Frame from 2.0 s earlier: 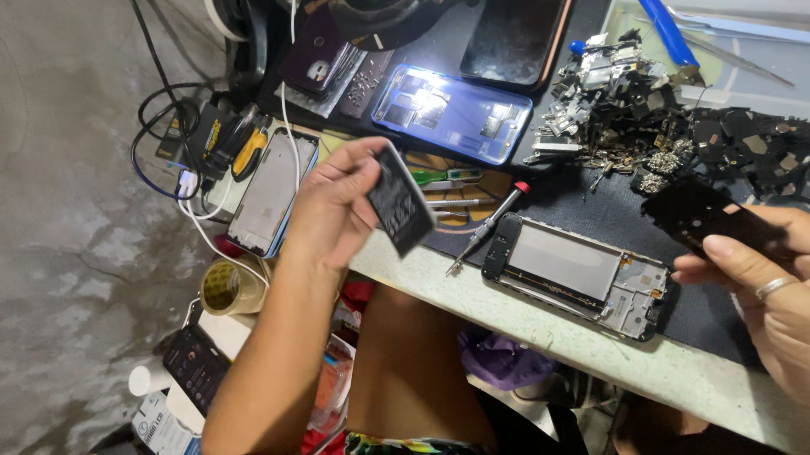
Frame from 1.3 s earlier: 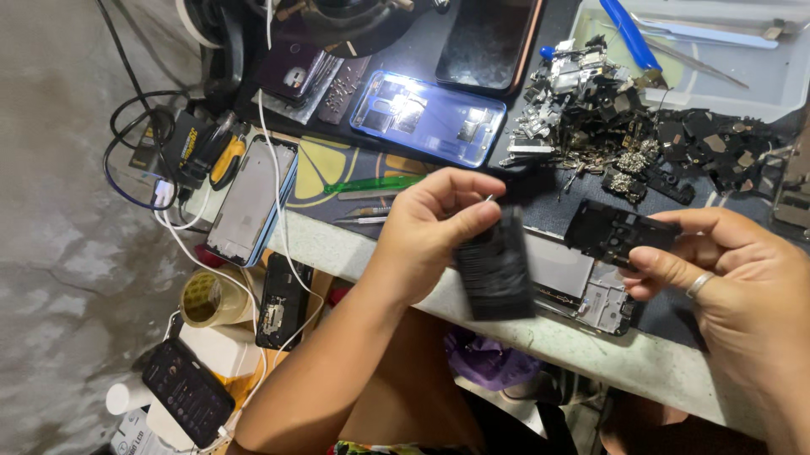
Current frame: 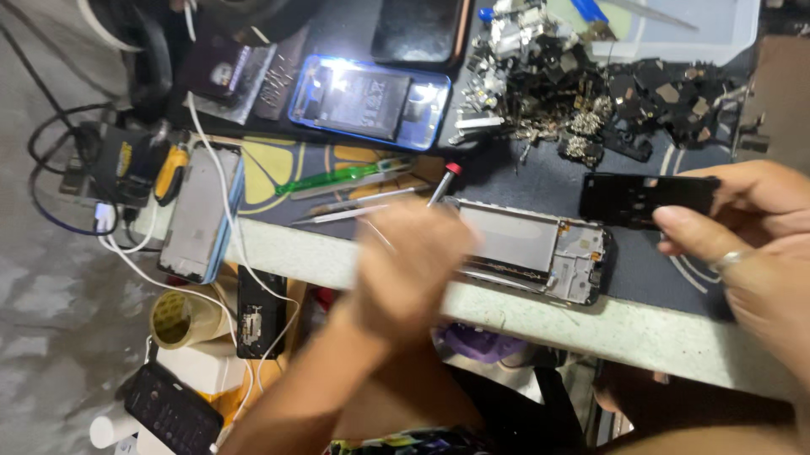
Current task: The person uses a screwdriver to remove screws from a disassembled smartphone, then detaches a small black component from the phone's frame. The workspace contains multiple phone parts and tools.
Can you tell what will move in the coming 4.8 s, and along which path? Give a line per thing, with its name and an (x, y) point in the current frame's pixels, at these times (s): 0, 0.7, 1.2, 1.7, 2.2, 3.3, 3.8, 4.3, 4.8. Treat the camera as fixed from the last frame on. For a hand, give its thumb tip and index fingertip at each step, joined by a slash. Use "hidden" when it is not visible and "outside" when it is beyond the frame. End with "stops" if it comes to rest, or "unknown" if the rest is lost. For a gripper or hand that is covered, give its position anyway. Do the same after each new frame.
black plastic motherboard cover: (645, 202) (697, 278) (672, 306) hidden hidden hidden hidden hidden hidden
thin white antenna cable: (378, 234) (520, 285) (515, 293) (508, 295) (509, 295) (528, 298) (539, 304) (539, 303) (545, 305)
left hand: (442, 242)/(456, 224) (488, 298)/(501, 268) (450, 273)/(454, 255) (444, 281)/(453, 265) (442, 297)/(455, 268) (497, 330)/(513, 289) (519, 341)/(529, 293) (512, 332)/(519, 312) (510, 334)/(512, 323)
right hand: (665, 212)/(672, 193) (723, 298)/(715, 281) (677, 291)/(671, 265) (566, 335)/(577, 317) (567, 332)/(574, 319) (565, 313)/(578, 309) (573, 318)/(582, 308) (569, 320)/(559, 285) (589, 307)/(589, 287)

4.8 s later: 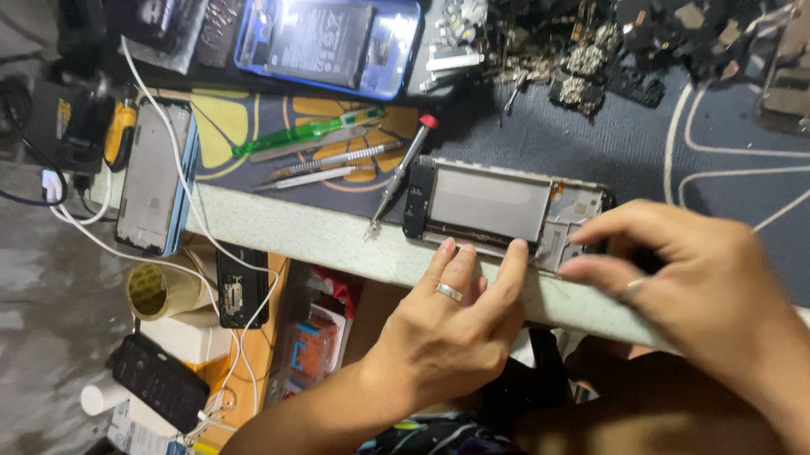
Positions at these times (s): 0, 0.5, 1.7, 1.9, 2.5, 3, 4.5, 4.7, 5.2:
black plastic motherboard cover: hidden hidden (720, 250) (701, 249) (643, 233) (598, 242) (581, 216) stops
left hand: (494, 301)/(496, 289) (509, 306)/(519, 258) (507, 307)/(524, 257) (510, 309)/(525, 258) (512, 302)/(532, 252) (511, 301)/(530, 252) stops
right hand: (586, 267)/(588, 245) (613, 296)/(596, 253) (694, 276)/(693, 200) (676, 270)/(701, 198) (649, 260)/(672, 239) (588, 303)/(605, 257) (579, 268)/(585, 211) stops

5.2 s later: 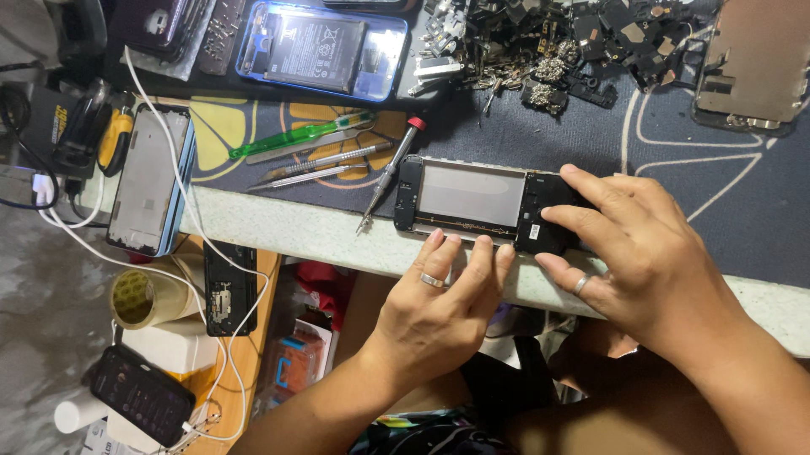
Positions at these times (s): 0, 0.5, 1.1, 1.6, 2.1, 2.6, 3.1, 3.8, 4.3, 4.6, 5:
black plastic motherboard cover: (551, 214) (550, 214) (551, 212) (551, 211) (551, 214) (553, 212) (558, 211) (558, 211) (556, 212) (558, 212) (565, 225)
left hand: (489, 293)/(505, 244) (492, 291)/(506, 243) (495, 292)/(507, 240) (499, 293)/(510, 241) (504, 291)/(519, 241) (507, 294)/(521, 242) (505, 299)/(516, 250) (510, 300)/(510, 260) (511, 296)/(531, 243) (518, 305)/(535, 246) (513, 310)/(547, 259)
right hand: (550, 262)/(555, 209) (551, 261)/(552, 212) (550, 260)/(553, 210) (556, 258)/(552, 214) (555, 259)/(551, 211) (557, 262)/(555, 212) (564, 264)/(570, 215) (574, 265)/(575, 220) (583, 278)/(577, 240) (570, 271)/(579, 243) (564, 275)/(592, 255)

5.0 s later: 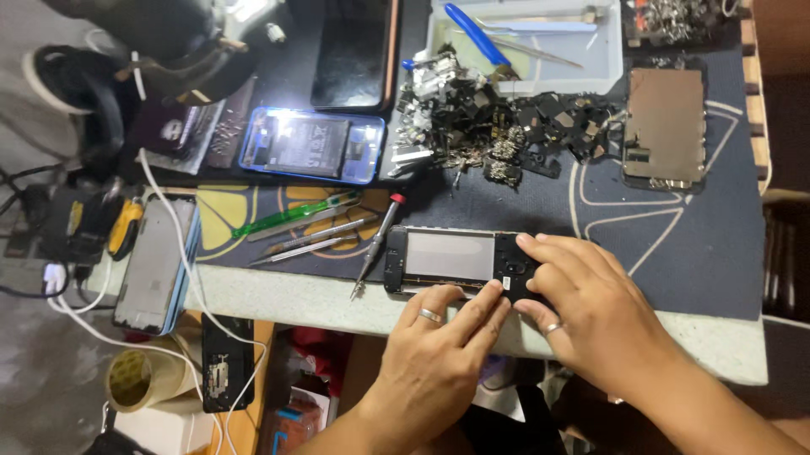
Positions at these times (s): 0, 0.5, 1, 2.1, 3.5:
black plastic motherboard cover: (516, 264) (511, 257) (503, 250) (509, 252) (519, 254)
left hand: (480, 344)/(503, 294) (471, 318)/(489, 278) (480, 305)/(492, 263) (473, 309)/(488, 273) (483, 302)/(497, 274)
right hand: (522, 308)/(541, 288) (521, 298)/(530, 272) (515, 293)/(520, 268) (509, 288)/(517, 225) (534, 244)/(548, 201)

